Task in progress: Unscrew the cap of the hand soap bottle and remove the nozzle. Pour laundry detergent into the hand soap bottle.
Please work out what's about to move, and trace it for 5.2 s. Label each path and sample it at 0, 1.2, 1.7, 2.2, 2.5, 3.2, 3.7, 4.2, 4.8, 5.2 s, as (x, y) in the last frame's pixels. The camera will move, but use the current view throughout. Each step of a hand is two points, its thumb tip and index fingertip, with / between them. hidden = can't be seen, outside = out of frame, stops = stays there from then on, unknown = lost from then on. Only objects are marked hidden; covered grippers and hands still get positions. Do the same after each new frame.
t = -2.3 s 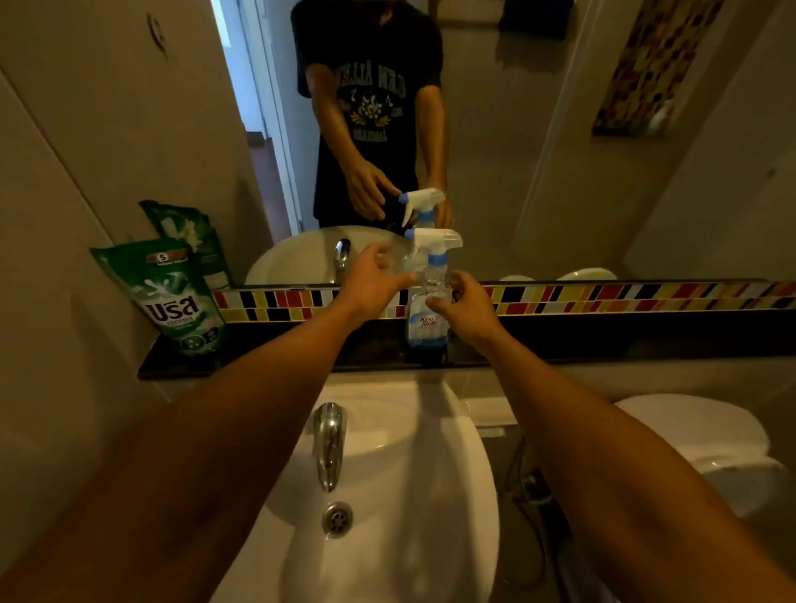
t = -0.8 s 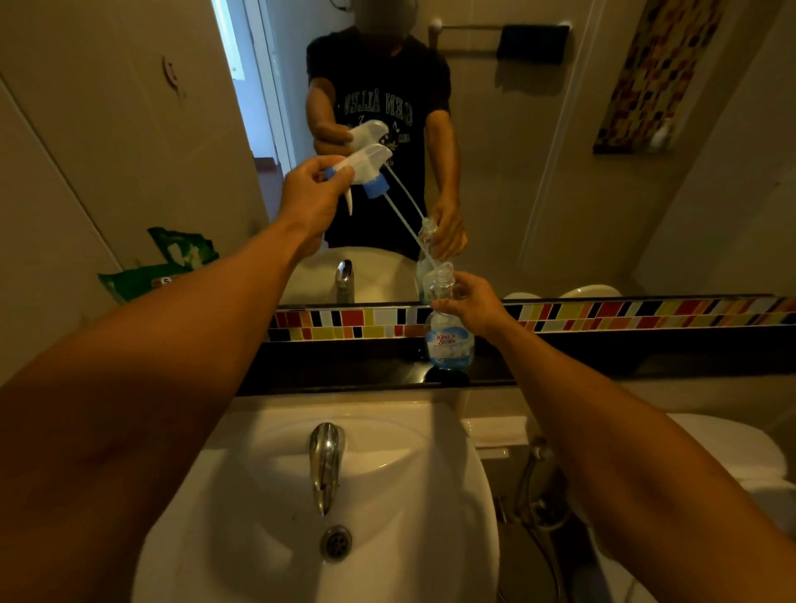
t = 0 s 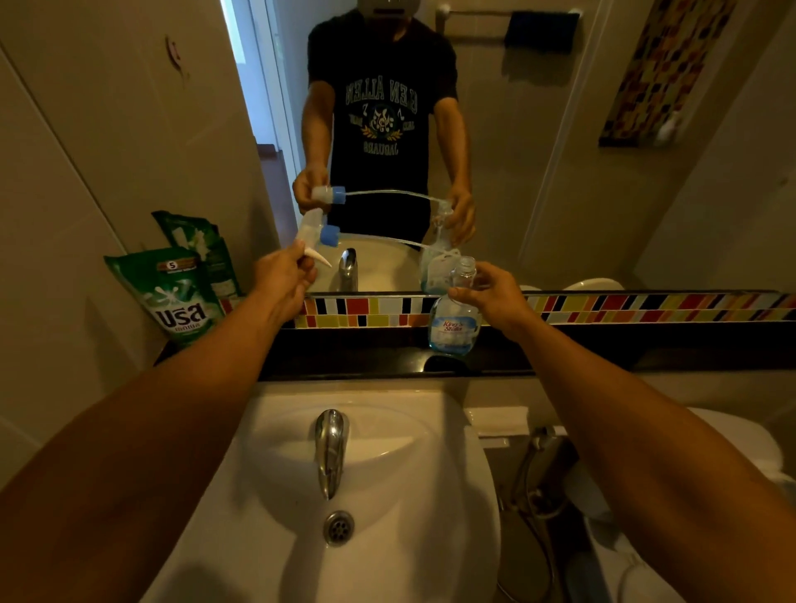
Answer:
clear plastic bottle with blue label: (455, 316) (381, 321) (387, 317) stops
white and blue spray nozzle with tube: (313, 233) (313, 337) (312, 342) (312, 342) (312, 342) (312, 342) (312, 342) hidden hidden hidden
green laundry detergent pouch: (172, 300) (172, 300) (172, 300) (172, 300) (172, 300) (152, 299) (186, 295) (286, 288) (320, 303) (328, 306)
left hand: (303, 244)/(310, 247) (312, 354)/(305, 351) (310, 355)/(300, 352) (219, 351)/(204, 338) (152, 335)/(138, 314) (140, 314)/(147, 307) (183, 281)/(191, 281) (275, 258)/(283, 259) (292, 267)/(294, 231) (298, 268)/(303, 232)
right hand: (453, 292)/(456, 272) (377, 304)/(379, 282) (389, 317)/(402, 302) (296, 345)/(295, 326) (245, 324)/(245, 304) (217, 301)/(209, 306) (264, 299)/(260, 304) (297, 320)/(344, 264) (314, 324)/(368, 275) (308, 319)/(372, 277)

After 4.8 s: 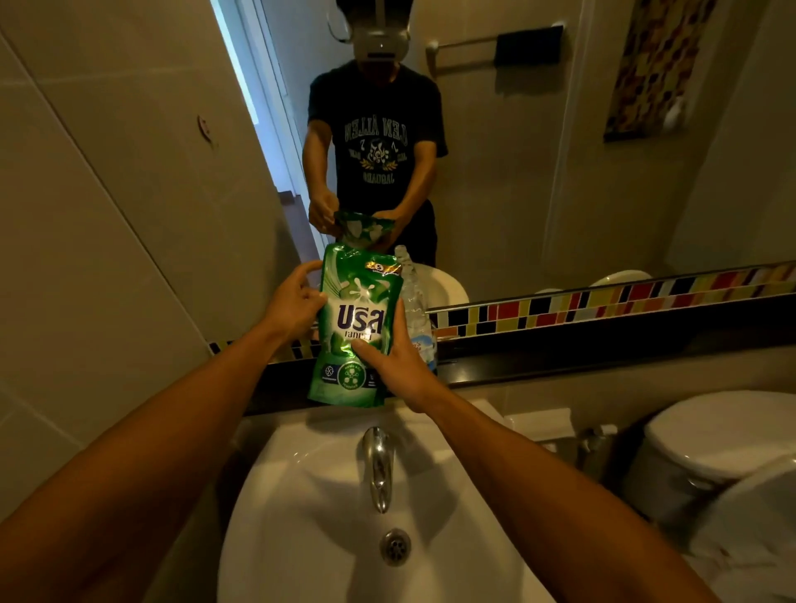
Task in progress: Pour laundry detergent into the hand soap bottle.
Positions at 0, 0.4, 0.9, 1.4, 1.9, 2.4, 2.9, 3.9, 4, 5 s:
left hand: (326, 297)/(324, 265) (331, 297)/(332, 264) (333, 291)/(338, 261) (332, 287)/(340, 259) (332, 285)/(341, 255) (332, 282)/(339, 253) (329, 280)/(337, 250) (324, 277)/(333, 247) stops
right hand: (351, 345)/(394, 295) (346, 341)/(397, 297) (354, 339)/(403, 299) (353, 334)/(400, 302) (354, 332)/(397, 302) (348, 328)/(388, 302) (345, 327)/(390, 300) stops

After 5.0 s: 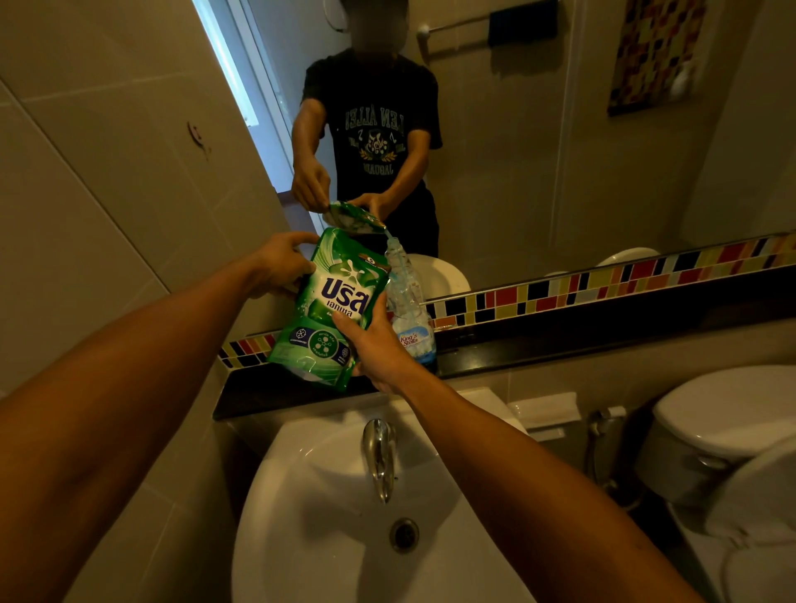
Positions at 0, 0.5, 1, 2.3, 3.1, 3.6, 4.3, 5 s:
green laundry detergent pouch: (335, 307) (333, 305) (331, 304) (330, 300) (329, 300) (342, 312) (366, 343) (279, 342)
left hand: (310, 269)/(321, 240) (311, 268)/(321, 240) (308, 265)/(320, 237) (309, 262)/(322, 234) (309, 260)/(323, 234) (316, 278)/(323, 250) (333, 332)/(337, 328) (235, 345)/(239, 341)
right hand: (331, 319)/(373, 289) (329, 317)/(372, 288) (329, 316)/(372, 285) (326, 311)/(371, 284) (328, 311)/(370, 283) (336, 322)/(380, 296) (389, 330)/(385, 319) (311, 324)/(302, 325)

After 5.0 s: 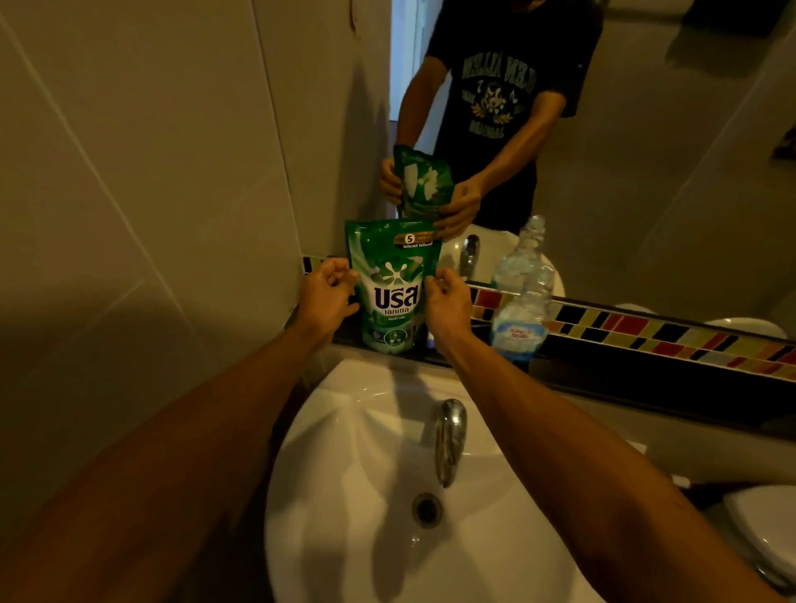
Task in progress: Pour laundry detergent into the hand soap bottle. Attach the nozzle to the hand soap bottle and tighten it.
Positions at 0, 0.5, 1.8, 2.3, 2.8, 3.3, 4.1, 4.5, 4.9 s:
clear plastic bottle with blue label: (521, 321) (521, 321) (521, 321) (516, 322) (531, 329) (569, 365) (556, 388) (535, 375) (530, 384)
white and blue spray nozzle with tube: hidden (439, 325) (439, 325) (440, 326) (428, 306) (402, 243) (467, 210) (531, 262) (522, 269)
green laundry detergent pouch: (396, 287) (322, 266) stops
left hand: (352, 274)/(355, 271) (283, 264)/(283, 263) (443, 330)/(435, 314) (450, 335)/(434, 332) (435, 317)/(429, 310) (408, 252)/(393, 243) (471, 229)/(460, 200) (526, 286)/(525, 247) (524, 293)/(521, 254)
right hand: (432, 280)/(423, 278) (356, 260)/(348, 258) (518, 326)/(548, 310) (517, 303)/(535, 288) (533, 303)/(542, 288) (561, 331)/(569, 315) (540, 359)/(545, 328) (522, 342)/(528, 321) (518, 346)/(526, 323)

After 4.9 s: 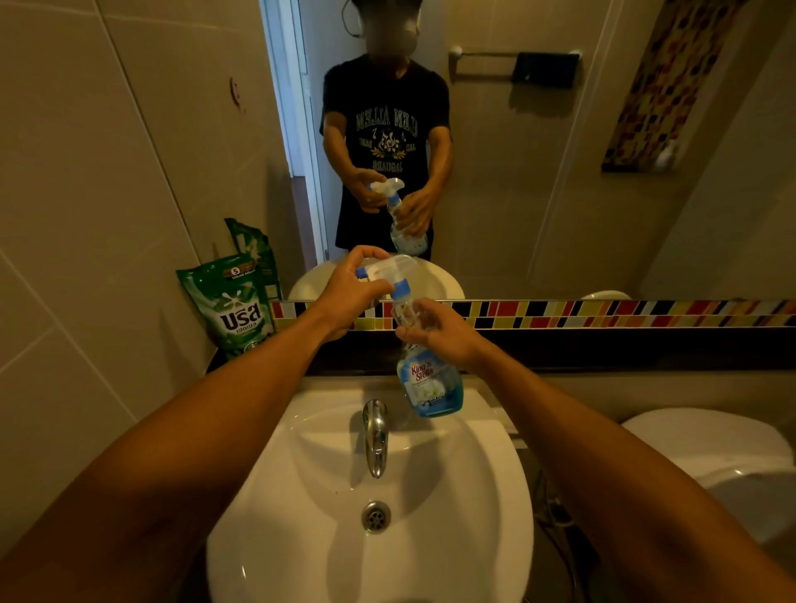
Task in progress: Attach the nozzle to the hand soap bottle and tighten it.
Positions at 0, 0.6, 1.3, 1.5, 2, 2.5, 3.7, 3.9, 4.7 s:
clear plastic bottle with blue label: (424, 363) (414, 348) (418, 337) (415, 341) (420, 337) (417, 335) (415, 336) (417, 332) (418, 339)
white and blue spray nozzle with tube: (391, 270) (381, 249) (380, 240) (386, 239) (393, 239) (390, 239) (390, 241) (389, 240) (397, 238)
left hand: (395, 287)/(387, 259) (398, 267)/(378, 237) (397, 255)/(375, 229) (394, 260)/(379, 228) (400, 258)/(383, 228) (405, 255)/(383, 228) (403, 258)/(382, 230) (403, 258)/(380, 232) (410, 257)/(398, 229)
right hand: (400, 329)/(405, 311) (385, 308)/(394, 291) (385, 294)/(397, 276) (388, 297)/(394, 283) (392, 296)/(398, 282) (393, 294)/(401, 280) (389, 295)/(394, 282) (389, 290)/(395, 278) (401, 299)/(396, 282)

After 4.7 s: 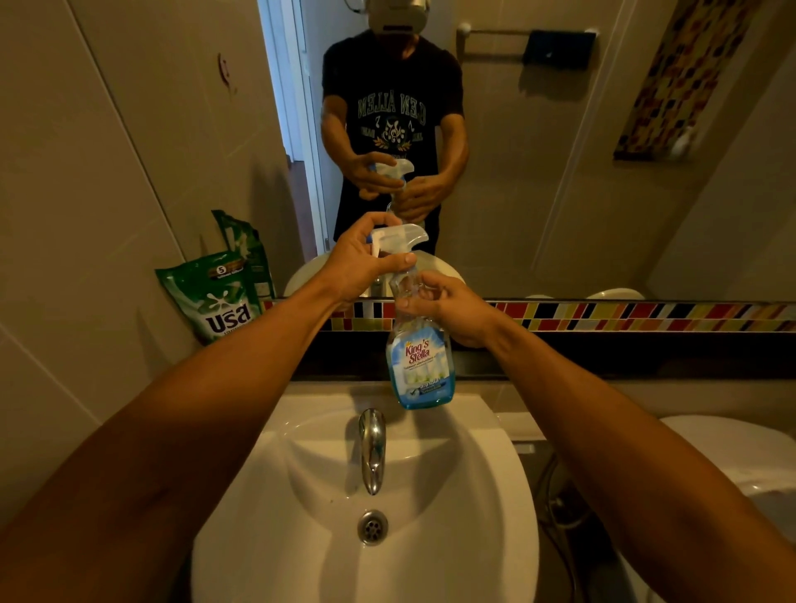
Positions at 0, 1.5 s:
clear plastic bottle with blue label: (419, 351) (458, 331)
white and blue spray nozzle with tube: (398, 239) (464, 267)
left hand: (412, 261)/(399, 228) (451, 338)/(440, 312)
right hand: (402, 307)/(396, 287) (455, 306)/(457, 286)

